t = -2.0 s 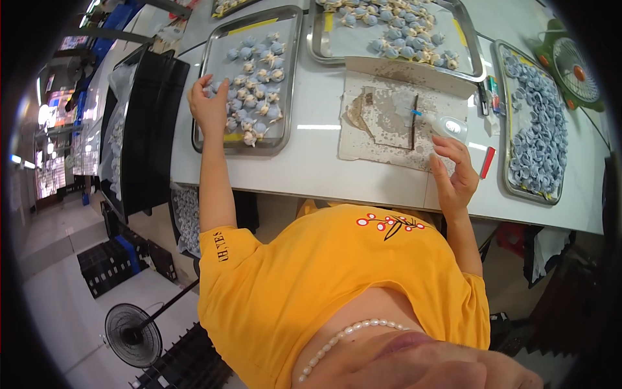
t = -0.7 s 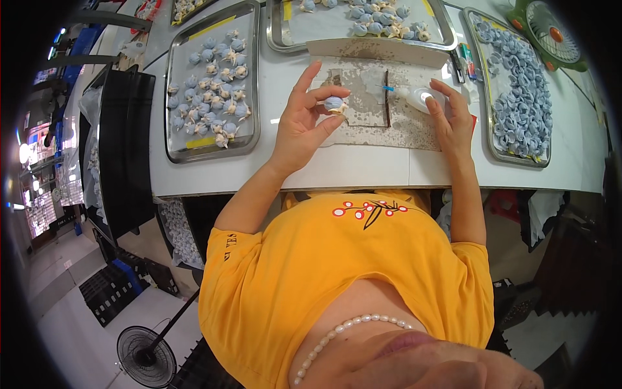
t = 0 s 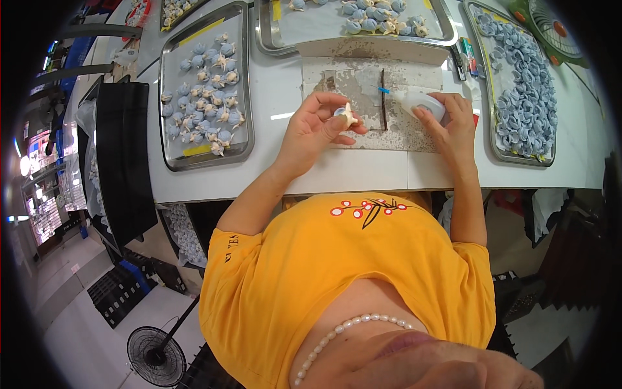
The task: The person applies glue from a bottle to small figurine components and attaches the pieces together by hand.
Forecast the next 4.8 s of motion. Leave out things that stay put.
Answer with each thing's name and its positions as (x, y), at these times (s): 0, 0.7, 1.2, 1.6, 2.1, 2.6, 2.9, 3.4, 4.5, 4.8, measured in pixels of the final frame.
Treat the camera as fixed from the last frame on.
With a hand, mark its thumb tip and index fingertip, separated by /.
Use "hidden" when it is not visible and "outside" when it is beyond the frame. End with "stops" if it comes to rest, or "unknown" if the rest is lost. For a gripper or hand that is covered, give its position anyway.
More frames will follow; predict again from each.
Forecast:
white glue bottle with blue nozzle: (424, 105) (444, 146) (431, 154) (429, 151) (431, 151) (435, 112) (422, 102) stops
small blue and cream figurine head: (345, 115) (367, 134) (364, 136) (364, 136) (364, 135) (360, 134) (358, 138) (368, 141) (375, 145) (379, 148)
small blue figurine hair piece: hidden hidden hidden hidden hidden hidden hidden (514, 74) (380, 151) (381, 151)
left hand: (347, 122)/(345, 95) (371, 150)/(370, 124) (367, 149)/(367, 123) (368, 149)/(367, 123) (367, 145)/(365, 124) (360, 144)/(361, 121) (356, 153)/(359, 127) (367, 151)/(369, 128) (370, 151)/(378, 131) (374, 153)/(383, 134)
right hand: (421, 110)/(434, 93) (438, 151)/(448, 137) (415, 156)/(433, 144) (413, 153)/(432, 142) (415, 152)/(435, 142) (432, 110)/(442, 104) (482, 78)/(486, 77) (497, 67)/(502, 61) (386, 161)/(390, 147) (391, 160)/(397, 152)

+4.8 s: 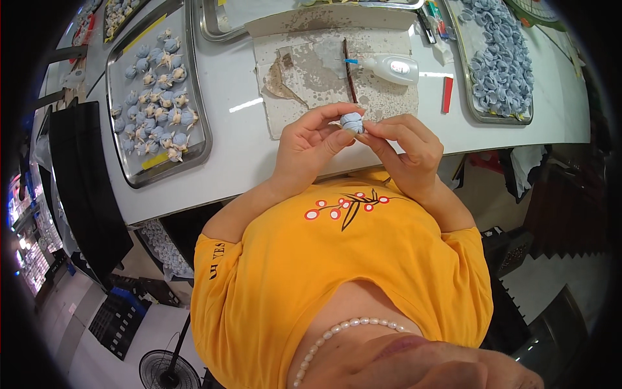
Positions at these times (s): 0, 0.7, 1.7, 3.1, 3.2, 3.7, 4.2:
small blue and cream figurine head: (352, 124) (368, 140) (322, 150) hidden hidden hidden hidden
small blue and cream figurine head: hidden hidden hidden (239, 21) (246, 17) (256, 7) (250, 11)
small blue figurine hair piece: (354, 126) (368, 142) (323, 152) hidden hidden hidden hidden
left hand: (347, 131)/(354, 108) (361, 154)/(374, 125) (314, 164)/(323, 136) (253, 33)/(235, 4) (258, 28)/(243, 2) (272, 16)/outside (270, 13)/outside
right hand: (366, 135)/(372, 125) (374, 148)/(372, 99) (333, 163)/(314, 124) (405, 54)/(404, 45) (407, 55)/(406, 46) (411, 61)/(409, 53) (413, 66)/(411, 56)

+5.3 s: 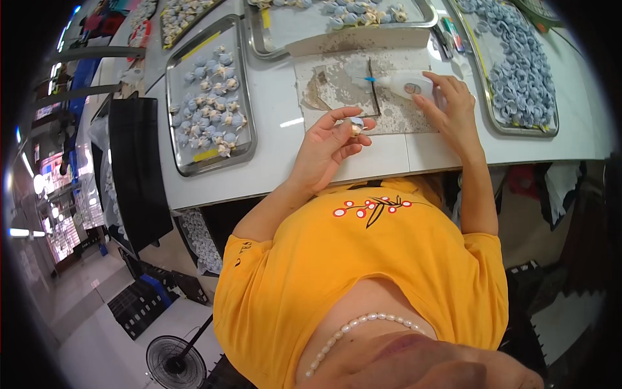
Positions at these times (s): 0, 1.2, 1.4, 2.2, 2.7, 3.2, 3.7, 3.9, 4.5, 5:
white glue bottle with blue nozzle: (409, 88) (413, 130) (410, 128) (412, 122) (403, 81) (402, 69) stops
small blue and cream figurine head: (355, 126) (354, 127) (353, 126) (351, 125) (349, 123) (370, 129) (368, 118) (364, 123) (368, 124) (375, 132)
small blue figurine hair piece: hidden hidden hidden hidden hidden hidden (395, 122) (372, 128) (370, 124) (375, 133)
left hand: (350, 126)/(356, 111) (363, 139)/(356, 117) (362, 139)/(355, 117) (357, 133)/(352, 116) (336, 123)/(354, 112) (362, 130)/(371, 119) (366, 125)/(373, 108) (357, 127)/(367, 108) (367, 130)/(374, 111) (372, 146)/(380, 117)
right hand: (422, 98)/(430, 79) (406, 136)/(423, 121) (405, 136)/(421, 119) (409, 130)/(423, 116) (417, 75)/(426, 70) (480, 35)/(474, 23) (399, 131)/(400, 112) (377, 139)/(374, 123) (384, 130)/(381, 122) (381, 145)/(375, 102)

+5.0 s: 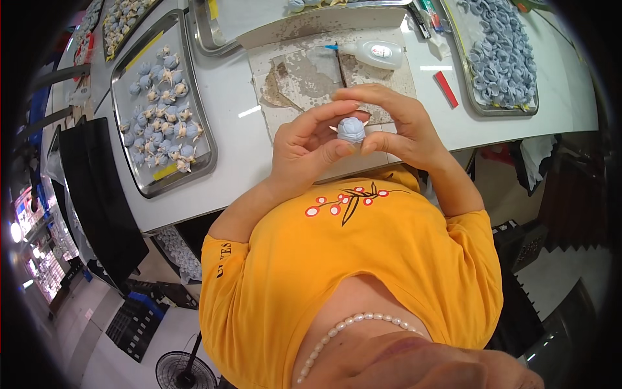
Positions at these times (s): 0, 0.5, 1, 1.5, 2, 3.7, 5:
white glue bottle with blue nozzle: (376, 53) (376, 53) (376, 53) (376, 53) (376, 53) (405, 125) (382, 73)
small blue and cream figurine head: (351, 130) (354, 138) (187, 104) hidden hidden hidden hidden
small blue and cream figurine head: hidden hidden hidden hidden hidden (325, 122) (337, 127)
small blue figurine hair piece: (351, 132) (354, 140) (187, 104) hidden hidden hidden hidden
left hand: (349, 148)/(356, 113) (352, 152)/(362, 128) (196, 104)/(185, 93) (186, 14)/(178, 4) outside (333, 134)/(327, 110) (335, 135)/(340, 114)
right hand: (359, 144)/(348, 96) (359, 152)/(349, 118) (346, 228)/(327, 229) (354, 266)/(316, 283) (404, 52)/(403, 34) (391, 127)/(409, 115) (465, 1)/(471, 0)

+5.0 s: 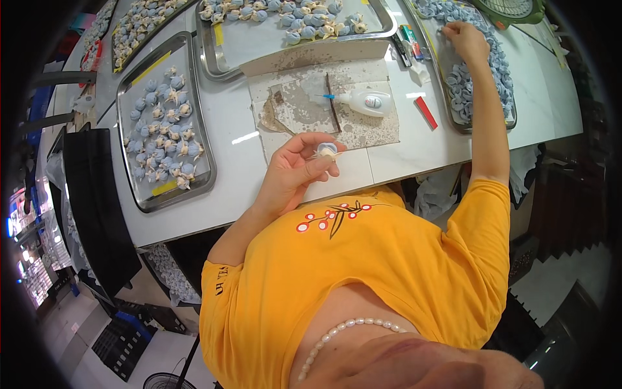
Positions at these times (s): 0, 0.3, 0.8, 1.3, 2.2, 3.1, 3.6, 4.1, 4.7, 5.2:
white glue bottle with blue nozzle: (368, 102) (368, 102) (368, 102) (368, 102) (368, 102) (368, 102) (368, 102) (371, 105) (384, 148) (378, 145)
small blue and cream figurine head: (327, 151) (324, 143) (323, 146) (328, 152) (333, 160) (150, 126) hidden hidden hidden hidden
small blue and cream figurine head: hidden hidden hidden hidden hidden hidden hidden (285, 124) (318, 147) (315, 145)
small blue figurine hair piece: hidden (423, 43) (327, 151) (329, 153) (333, 162) (150, 126) hidden hidden hidden hidden
left hand: (325, 158)/(330, 139) (327, 153)/(329, 131) (319, 153)/(324, 129) (325, 154)/(333, 139) (333, 170)/(341, 150) (159, 117)/(149, 120) outside (287, 137)/(288, 113) (322, 156)/(317, 136) (321, 155)/(316, 134)
right hand: (444, 26)/(450, 25) (426, 48)/(431, 40) (338, 156)/(338, 140) (342, 156)/(346, 153) (341, 169)/(322, 134) (365, 125)/(357, 90) (383, 103)/(381, 85) (365, 119)/(375, 95) (374, 151)/(391, 135) (367, 146)/(385, 135)

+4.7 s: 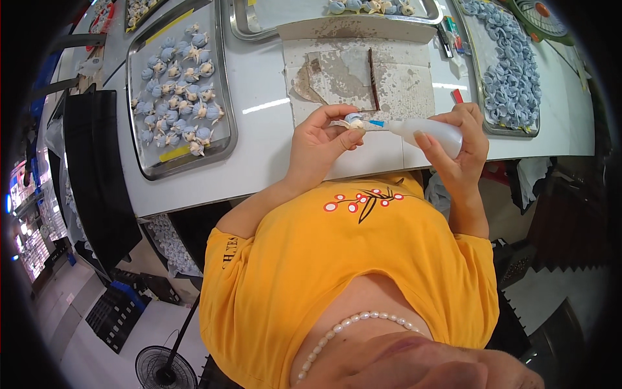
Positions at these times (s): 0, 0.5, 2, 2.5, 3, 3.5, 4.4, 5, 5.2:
white glue bottle with blue nozzle: (431, 134) (425, 130) (409, 85) stops
small blue and cream figurine head: (355, 123) (352, 120) (356, 127) (358, 128) (361, 130) (369, 125) stops
small blue figurine hair piece: hidden hidden hidden hidden (496, 58) (452, 86) (369, 127) stops
left hand: (360, 132)/(353, 111) (359, 131)/(353, 108) (336, 122)/(358, 117) (342, 121)/(360, 116) (348, 123)/(363, 118) (363, 127)/(372, 113) (365, 132)/(369, 110) (368, 133)/(371, 110) (368, 136)/(372, 116)
right hand: (417, 136)/(436, 122) (411, 130)/(430, 121) (504, 13)/(515, 8) (489, 51)/(490, 38) (492, 61)/(495, 50) (438, 96)/(462, 84) (379, 137)/(381, 126) (378, 139)/(388, 131) (385, 133)/(392, 128)

